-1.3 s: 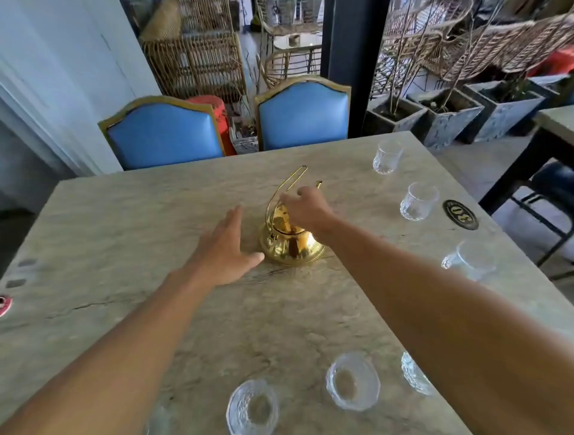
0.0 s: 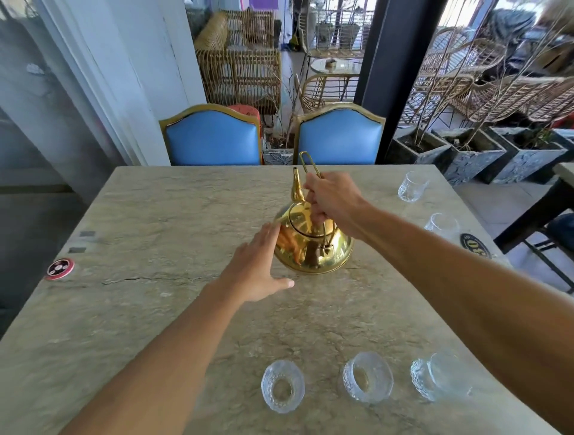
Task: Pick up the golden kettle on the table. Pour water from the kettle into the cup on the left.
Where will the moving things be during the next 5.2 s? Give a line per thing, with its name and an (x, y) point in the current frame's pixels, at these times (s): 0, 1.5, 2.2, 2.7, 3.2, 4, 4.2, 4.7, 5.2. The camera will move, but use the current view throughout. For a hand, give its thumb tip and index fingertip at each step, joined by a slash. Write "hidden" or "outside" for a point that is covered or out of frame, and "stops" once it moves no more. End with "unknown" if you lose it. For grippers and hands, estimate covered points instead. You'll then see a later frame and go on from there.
golden kettle: (311, 237) outside outside outside outside outside outside outside outside
left hand: (298, 283)/(280, 216) outside outside outside outside outside outside outside outside
right hand: (308, 182)/(305, 194) outside/(136, 425) outside/(153, 413) (134, 421)/(154, 406) (135, 422)/outside (142, 432)/outside (138, 433)/outside outside (141, 430)/outside

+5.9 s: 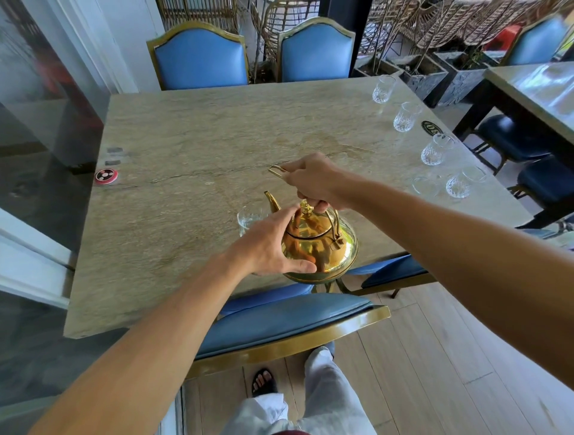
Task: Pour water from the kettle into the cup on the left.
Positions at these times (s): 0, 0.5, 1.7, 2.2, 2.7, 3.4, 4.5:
golden kettle: (317, 241) (358, 245) (390, 240) (394, 242) (393, 237) stops
left hand: (318, 272)/(300, 205) (367, 277)/(347, 209) (390, 271)/(380, 210) (393, 271)/(385, 206) (390, 268)/(377, 202) (395, 267)/(381, 191) (393, 266)/(375, 197)
right hand: (291, 176)/(280, 165) (333, 174)/(322, 164) (353, 179)/(340, 176) (358, 183)/(350, 186) (358, 177)/(351, 184) (355, 178)/(349, 187) (352, 178)/(355, 186)

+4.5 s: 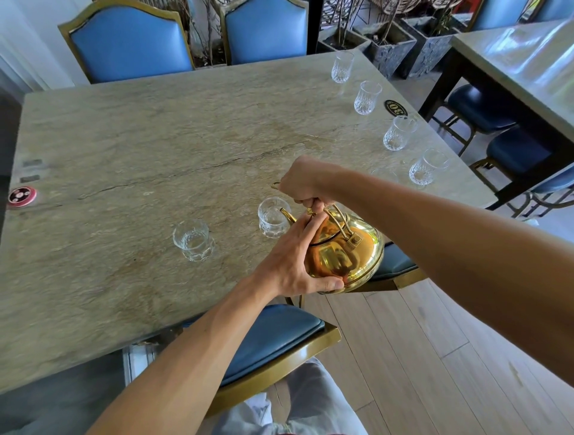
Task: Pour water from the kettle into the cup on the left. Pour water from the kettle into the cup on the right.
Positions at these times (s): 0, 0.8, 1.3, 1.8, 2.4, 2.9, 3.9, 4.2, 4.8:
golden kettle: (341, 248) (343, 254) (360, 248) (395, 232) (410, 219) (411, 217) (427, 221) (429, 224) (435, 229)
left hand: (341, 283)/(321, 204) (335, 303)/(333, 208) (339, 296)/(362, 202) (372, 277)/(401, 179) (391, 266)/(398, 177) (392, 264)/(398, 175) (402, 266)/(421, 172) (405, 268)/(425, 175) (410, 274)/(429, 181)
right hand: (292, 186)/(294, 196) (304, 188)/(298, 191) (331, 169)/(324, 162) (367, 152)/(359, 156) (365, 147)/(369, 160) (366, 148)/(372, 155) (384, 140)/(389, 147) (385, 142)/(390, 150) (389, 149)/(394, 157)

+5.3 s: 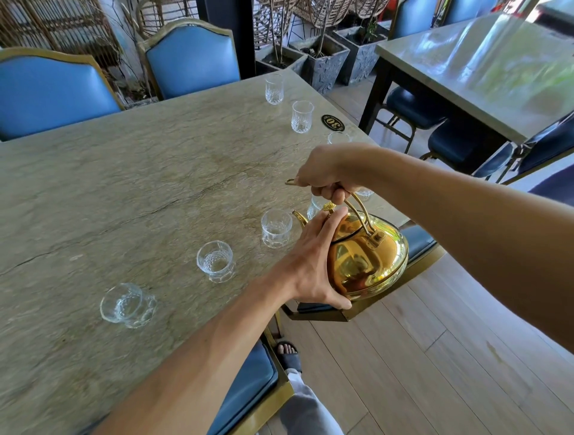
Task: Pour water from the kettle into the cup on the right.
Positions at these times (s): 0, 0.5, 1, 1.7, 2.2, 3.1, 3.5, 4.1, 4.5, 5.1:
golden kettle: (361, 253) (360, 252) (362, 255) (369, 241) (400, 225) (407, 220) (409, 221) (414, 222) stops
left hand: (350, 302)/(347, 207) (348, 300)/(344, 205) (350, 303)/(350, 209) (351, 287)/(371, 194) (384, 271)/(397, 178) (393, 264)/(397, 176) (394, 266)/(398, 177) (398, 265)/(406, 178) stops
right hand: (304, 181)/(308, 188) (304, 180)/(309, 188) (305, 181)/(311, 190) (337, 160)/(333, 165) (359, 151)/(356, 157) (357, 152)/(361, 164) (358, 152)/(363, 163) (361, 152)/(366, 161) stops

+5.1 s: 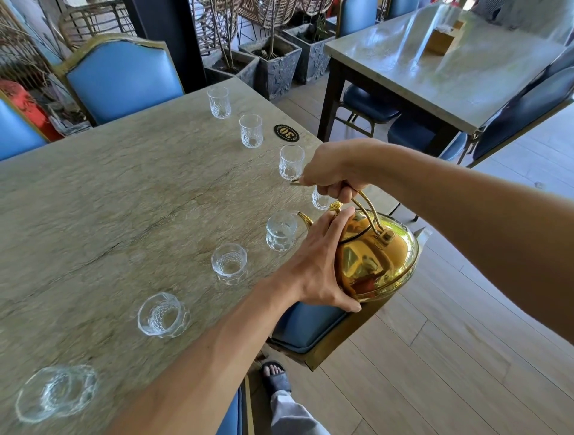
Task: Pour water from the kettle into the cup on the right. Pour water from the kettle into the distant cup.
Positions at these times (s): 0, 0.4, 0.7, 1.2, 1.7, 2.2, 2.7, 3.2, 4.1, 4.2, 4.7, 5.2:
golden kettle: (370, 254) (370, 254) (369, 253) (368, 251) (358, 254) (383, 232) (416, 188) (423, 175) (423, 172) (422, 173) (419, 176) (418, 179)
left hand: (359, 304)/(353, 206) (359, 303)/(352, 205) (358, 303)/(351, 204) (356, 301)/(358, 204) (341, 302)/(356, 205) (359, 281)/(385, 179) (401, 233)/(404, 147) (424, 216)/(409, 135) (428, 212)/(401, 143) (428, 212)/(403, 143) (426, 215)/(400, 148) (423, 218)/(394, 151)
right hand: (307, 181)/(313, 192) (306, 181)/(312, 191) (306, 180)/(312, 190) (310, 174)/(314, 189) (323, 164)/(315, 166) (348, 138)/(339, 124) (373, 114)/(359, 118) (369, 126)/(367, 133) (360, 135)/(372, 145) (360, 137)/(372, 147) (361, 144)/(369, 154) (362, 142)/(372, 151)

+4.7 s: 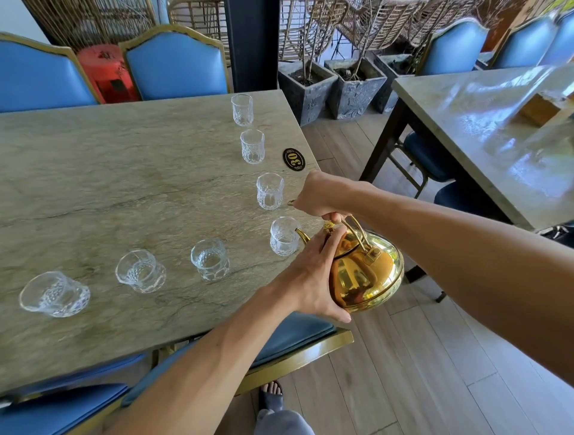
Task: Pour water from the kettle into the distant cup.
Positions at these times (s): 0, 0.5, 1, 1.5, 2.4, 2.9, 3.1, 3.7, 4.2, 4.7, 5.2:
golden kettle: (360, 267) (357, 270) (364, 269) (372, 264) (351, 276) (339, 274) (345, 273) (364, 215) (350, 184) (343, 173) (348, 166)
left hand: (350, 317)/(349, 224) (344, 319)/(344, 225) (350, 319)/(348, 221) (358, 319)/(352, 217) (337, 321)/(344, 232) (325, 320)/(341, 232) (329, 318)/(348, 228) (355, 260)/(361, 173) (358, 223)/(330, 152) (356, 210)/(316, 149) (362, 202)/(318, 142)
right hand: (307, 202)/(317, 217) (308, 201)/(315, 215) (306, 194)/(317, 209) (312, 188)/(321, 205) (300, 202)/(314, 220) (300, 196)/(307, 206) (306, 193)/(309, 204) (321, 148)/(325, 162) (291, 144)/(303, 157) (283, 146)/(295, 156) (280, 141)/(298, 145)

